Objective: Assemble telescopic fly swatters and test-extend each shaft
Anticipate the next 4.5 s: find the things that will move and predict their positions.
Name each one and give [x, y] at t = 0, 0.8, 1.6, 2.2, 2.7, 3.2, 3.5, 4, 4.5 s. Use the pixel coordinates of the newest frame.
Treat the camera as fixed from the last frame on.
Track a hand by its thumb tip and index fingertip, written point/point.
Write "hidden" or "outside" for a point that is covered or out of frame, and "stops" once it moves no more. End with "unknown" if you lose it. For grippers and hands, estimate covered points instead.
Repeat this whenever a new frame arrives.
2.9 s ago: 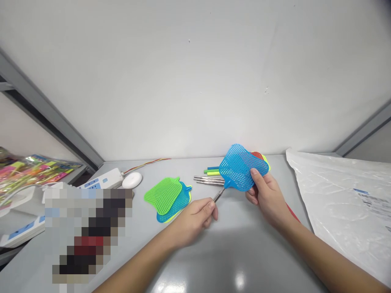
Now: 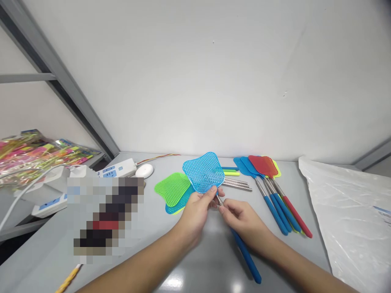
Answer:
blue telescopic fly swatter: [222, 205] [220, 211] [214, 202] [194, 193] [195, 185] [193, 185] [193, 181] [183, 179] [186, 177]
left hand: [216, 187]/[223, 194] [213, 185]/[223, 201] [210, 185]/[219, 200] [175, 163]/[185, 173] [186, 171]/[197, 180] [170, 162]/[181, 170] [195, 178]/[206, 187] [167, 163]/[176, 171] [191, 174]/[203, 182]
right hand: [219, 208]/[232, 220] [218, 216]/[233, 227] [219, 217]/[236, 224] [222, 225]/[236, 234] [226, 212]/[233, 226] [230, 211]/[239, 224] [229, 209]/[239, 222] [233, 213]/[246, 225] [233, 201]/[243, 213]

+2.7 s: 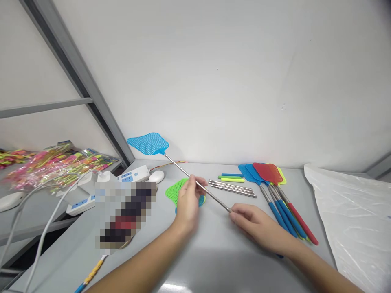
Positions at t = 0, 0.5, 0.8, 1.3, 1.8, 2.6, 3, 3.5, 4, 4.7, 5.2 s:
blue telescopic fly swatter: [203, 188] [201, 188] [201, 184] [193, 183] [195, 181] [193, 176] [190, 173] [174, 173] [164, 161] [160, 167] [155, 167]
left hand: [195, 176]/[205, 184] [182, 168]/[191, 175] [203, 182]/[213, 191] [179, 168]/[186, 176] [199, 179]/[210, 186] [197, 172]/[207, 180] [191, 167]/[202, 177] [212, 182]/[219, 188] [186, 165]/[196, 171] [200, 173]/[208, 179] [192, 170]/[199, 176]
right hand: [231, 213]/[238, 227] [234, 213]/[244, 226] [234, 211]/[243, 224] [238, 215]/[250, 227] [237, 204]/[247, 216] [242, 202]/[253, 214] [244, 201]/[254, 213] [246, 202]/[254, 212] [256, 194]/[268, 204] [252, 193]/[264, 201] [252, 194]/[264, 201]

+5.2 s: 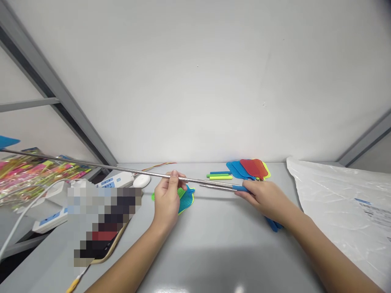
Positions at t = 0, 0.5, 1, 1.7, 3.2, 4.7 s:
blue telescopic fly swatter: [134, 172] [141, 171] [140, 172] [150, 175] [152, 174] [182, 182]
left hand: [175, 173]/[184, 178] [183, 175]/[188, 180] [200, 183]/[206, 188] [173, 169]/[174, 188] [142, 166]/[155, 179] [190, 178]/[189, 197]
right hand: [238, 191]/[250, 197] [236, 195]/[248, 198] [229, 199]/[241, 203] [239, 192]/[252, 198] [236, 195]/[247, 200] [243, 195]/[249, 199]

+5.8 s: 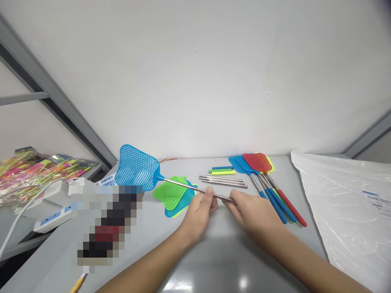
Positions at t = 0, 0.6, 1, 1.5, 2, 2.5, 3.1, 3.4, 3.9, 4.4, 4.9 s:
blue telescopic fly swatter: [195, 189] [187, 187] [188, 188] [202, 197] [202, 195] [236, 173] [262, 180] [263, 180] stops
green mesh swatter head: [170, 192] [170, 192] [170, 192] [170, 192] [170, 192] [170, 192] [170, 192] [170, 192] [166, 194] [162, 194] [166, 197]
left hand: [212, 189]/[213, 209] [146, 166]/[164, 168] [149, 163]/[159, 159] [188, 181]/[201, 174] [189, 179]/[200, 171] [212, 185]/[224, 185] [225, 204]/[227, 216] [222, 209]/[221, 215] [191, 183]/[181, 164] [184, 181]/[183, 168] [179, 180]/[178, 180]
right hand: [230, 202]/[236, 208] [224, 208]/[233, 215] [224, 209]/[232, 217] [218, 212]/[224, 221] [215, 211]/[219, 220] [247, 186]/[250, 194] [273, 182]/[279, 196] [268, 184]/[278, 193] [237, 195]/[244, 198] [236, 195]/[237, 191] [235, 194]/[239, 193]

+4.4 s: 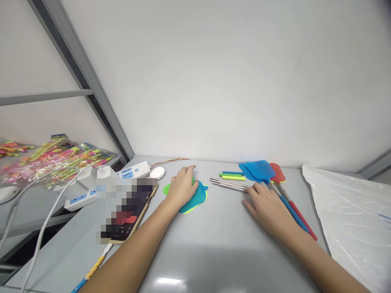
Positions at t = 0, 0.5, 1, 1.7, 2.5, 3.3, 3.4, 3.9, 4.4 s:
green mesh swatter head: [180, 189] [182, 191] [182, 191] [182, 192] [178, 196] [170, 211] [169, 210] [194, 241] [214, 245]
steel telescopic shaft: [235, 187] [236, 192] [235, 194] [238, 184] [234, 190] [231, 196] [231, 196] [238, 186] [240, 185]
left hand: [197, 180]/[196, 167] [192, 178]/[191, 178] [198, 182]/[191, 174] [194, 183]/[190, 168] [191, 184]/[190, 172] [190, 198]/[186, 194] [191, 195]/[187, 193] [232, 216]/[226, 215] [241, 250]/[237, 239]
right hand: [246, 200]/[247, 195] [245, 198]/[248, 198] [246, 196]/[248, 200] [249, 190]/[249, 192] [242, 196]/[244, 198] [240, 201]/[242, 202] [241, 201]/[242, 201] [247, 192]/[248, 194] [250, 190]/[250, 191]

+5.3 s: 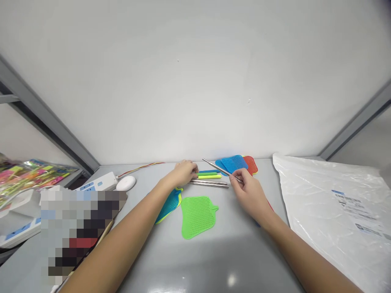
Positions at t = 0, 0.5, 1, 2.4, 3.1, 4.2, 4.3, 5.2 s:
steel telescopic shaft: [222, 170] [230, 160] [223, 173] [216, 184] [216, 193] [220, 188] [223, 186] [224, 187]
green handle grip: [206, 174] [187, 178] [199, 224] [199, 229] [199, 232] [201, 204] [208, 201] [208, 204]
left hand: [196, 174]/[197, 174] [176, 163]/[180, 168] [200, 197]/[209, 216] [207, 206]/[217, 216] [209, 208]/[219, 219] [194, 191]/[206, 200] [198, 194]/[204, 206] [201, 201]/[203, 217]
right hand: [232, 176]/[233, 179] [236, 173]/[235, 182] [226, 180]/[221, 184] [210, 199]/[208, 196] [224, 182]/[225, 170] [224, 181]/[221, 187] [229, 177]/[226, 183] [227, 179]/[225, 186]

